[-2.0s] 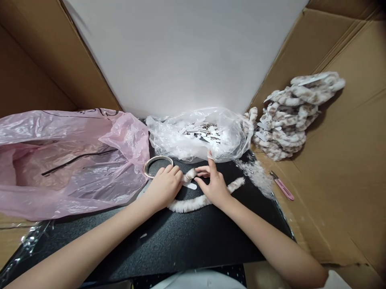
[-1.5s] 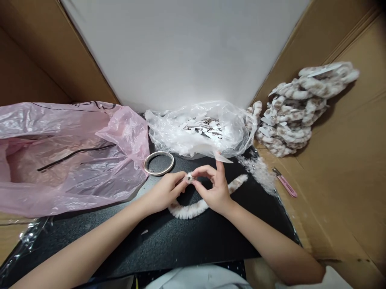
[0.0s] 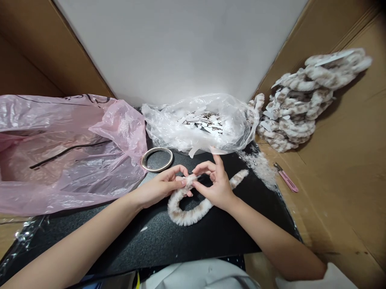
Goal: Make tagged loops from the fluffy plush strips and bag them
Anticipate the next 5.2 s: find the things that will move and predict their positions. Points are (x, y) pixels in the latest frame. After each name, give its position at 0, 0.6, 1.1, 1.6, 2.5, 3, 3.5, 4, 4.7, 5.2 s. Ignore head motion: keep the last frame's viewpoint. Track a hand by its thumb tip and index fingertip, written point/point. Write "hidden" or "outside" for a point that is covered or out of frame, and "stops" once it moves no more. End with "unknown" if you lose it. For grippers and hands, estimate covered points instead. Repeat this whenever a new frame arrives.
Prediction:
fluffy spotted plush strip with white tag: (189, 218) (189, 215) (189, 211) (192, 215) (210, 191) (207, 197) (206, 193) (202, 194) (206, 200) (203, 195)
white strip of tape: (204, 149) (195, 160) (200, 199) (204, 203) (196, 203) (199, 173) (191, 180) (193, 181) (198, 185) (201, 175)
left hand: (190, 183)/(187, 178) (191, 181)/(186, 177) (194, 177)/(187, 173) (194, 180)/(193, 171) (194, 191)/(203, 192) (195, 199)/(206, 202) (194, 200)/(204, 200) (192, 195)/(200, 196) (194, 200)/(205, 199) (195, 192)/(201, 194)
right hand: (193, 182)/(209, 149) (197, 181)/(201, 165) (188, 182)/(188, 195) (193, 180)/(195, 192) (194, 160)/(191, 175) (199, 187)/(196, 186) (194, 186)/(201, 171) (193, 186)/(202, 172) (201, 190)/(202, 180) (195, 184)/(205, 170)

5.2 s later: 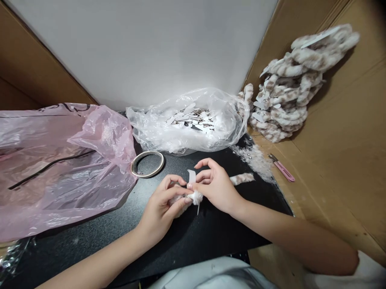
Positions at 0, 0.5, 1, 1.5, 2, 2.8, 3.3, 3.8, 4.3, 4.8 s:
fluffy spotted plush strip with white tag: (196, 197) (193, 199) (192, 200) (185, 206) (181, 220) (179, 216) (186, 215) (193, 204) (193, 194) (196, 197)
white strip of tape: (192, 177) (190, 178) (186, 178) (186, 184) (189, 199) (184, 203) (176, 201) (184, 205) (184, 191) (186, 184)
left hand: (187, 195)/(194, 196) (191, 197)/(196, 199) (189, 197)/(191, 199) (188, 193)/(180, 196) (188, 196)/(188, 193) (183, 186)/(177, 193) (186, 194)/(179, 193) (187, 203)/(177, 198) (179, 194)/(179, 200) (185, 202)/(191, 204)
right hand: (186, 187)/(196, 170) (184, 189)/(196, 170) (179, 187)/(194, 172) (185, 194)/(193, 187) (192, 199)/(189, 203) (187, 196)/(186, 182) (186, 184)/(185, 183) (188, 187)/(184, 188) (189, 184)/(196, 192) (181, 190)/(187, 191)

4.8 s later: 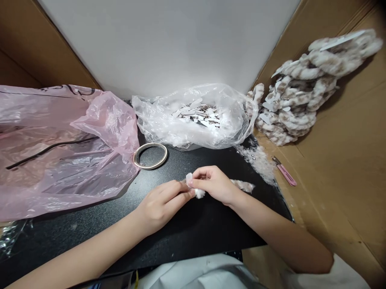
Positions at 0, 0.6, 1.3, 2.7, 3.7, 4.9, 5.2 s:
fluffy spotted plush strip with white tag: (200, 193) (193, 190) (229, 179) (189, 188) (223, 177) (190, 200) (194, 190)
left hand: (188, 197)/(194, 199) (189, 189)/(186, 185) (192, 183)/(181, 190) (191, 186)/(189, 180) (190, 190)/(188, 194) (181, 170)/(177, 188) (153, 164)/(166, 175)
right hand: (185, 185)/(190, 185) (188, 178)/(189, 181) (187, 182)/(184, 187) (193, 187)/(192, 185) (189, 184)/(195, 180) (201, 168)/(203, 173) (183, 193)/(170, 219)

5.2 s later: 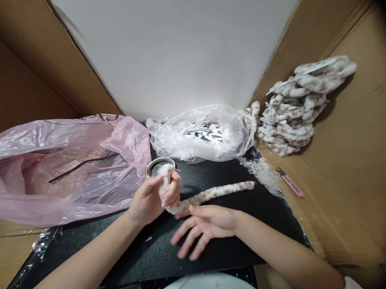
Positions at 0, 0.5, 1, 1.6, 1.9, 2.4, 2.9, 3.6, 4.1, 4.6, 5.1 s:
fluffy spotted plush strip with white tag: (199, 198) (206, 188) (203, 227) (202, 237) (200, 239) (200, 240) (199, 245) (198, 242) (198, 234) (199, 233) (201, 228)
left hand: (165, 175)/(176, 185) (170, 173)/(169, 190) (186, 178)/(185, 173) (192, 187)/(190, 184) (198, 193)/(199, 191) (195, 187)/(192, 184) (196, 190)/(197, 186) (193, 187)/(192, 179) (192, 186)/(192, 178) (190, 183)/(195, 184) (165, 181)/(163, 181)
right hand: (190, 202)/(179, 228) (272, 148)/(257, 151) (200, 184)/(198, 185) (198, 184)/(199, 187) (198, 183)/(199, 187) (198, 187)/(199, 189) (199, 183)/(203, 184) (194, 190)/(196, 185) (195, 191)/(199, 187) (196, 188)/(199, 186) (203, 183)/(202, 183)

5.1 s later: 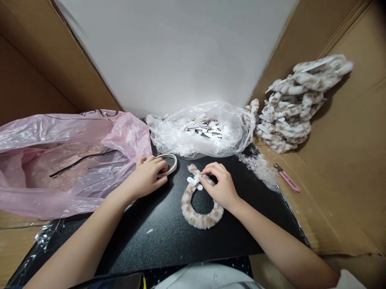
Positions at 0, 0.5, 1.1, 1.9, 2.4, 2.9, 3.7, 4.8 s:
thin roll of tape: (164, 165) (188, 175) (186, 177) (185, 176) (187, 178) (171, 164) (176, 169) (158, 159)
left hand: (165, 176)/(163, 176) (187, 188)/(184, 190) (190, 190)/(189, 192) (191, 190)/(189, 192) (183, 189)/(179, 196) (172, 173)/(169, 180) (179, 176)/(175, 183) (165, 157)/(161, 172)
right hand: (202, 178)/(201, 178) (196, 182)/(200, 180) (200, 179)/(200, 184) (200, 179)/(201, 185) (202, 183)/(205, 188) (211, 188)/(211, 185) (196, 182)/(200, 189) (190, 195)/(188, 203)

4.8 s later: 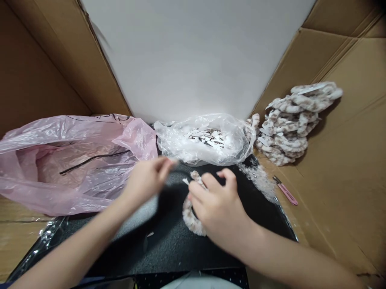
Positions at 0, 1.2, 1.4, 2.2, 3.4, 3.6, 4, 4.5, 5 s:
fluffy spotted plush strip with white tag: (197, 226) (204, 239) (201, 226) (207, 222) (203, 215) (202, 208) (202, 191) (217, 211) (217, 214)
white strip of tape: (186, 182) (219, 161) (220, 160) (225, 165) (205, 200) (201, 199) (201, 194) (200, 188) (199, 182)
left hand: (173, 162)/(168, 176) (203, 186)/(197, 193) (198, 179)/(198, 182) (197, 188)/(198, 198) (201, 190)/(200, 187) (197, 182)/(196, 184) (196, 184)/(196, 183) (199, 196)/(206, 196) (201, 196)/(198, 195)
right hand: (194, 200)/(192, 208) (201, 178)/(212, 158) (202, 188)/(212, 162) (228, 175)/(218, 174) (198, 189)/(201, 203) (198, 193)/(198, 200) (212, 190)/(212, 194) (210, 182)/(202, 192) (208, 184)/(201, 181)

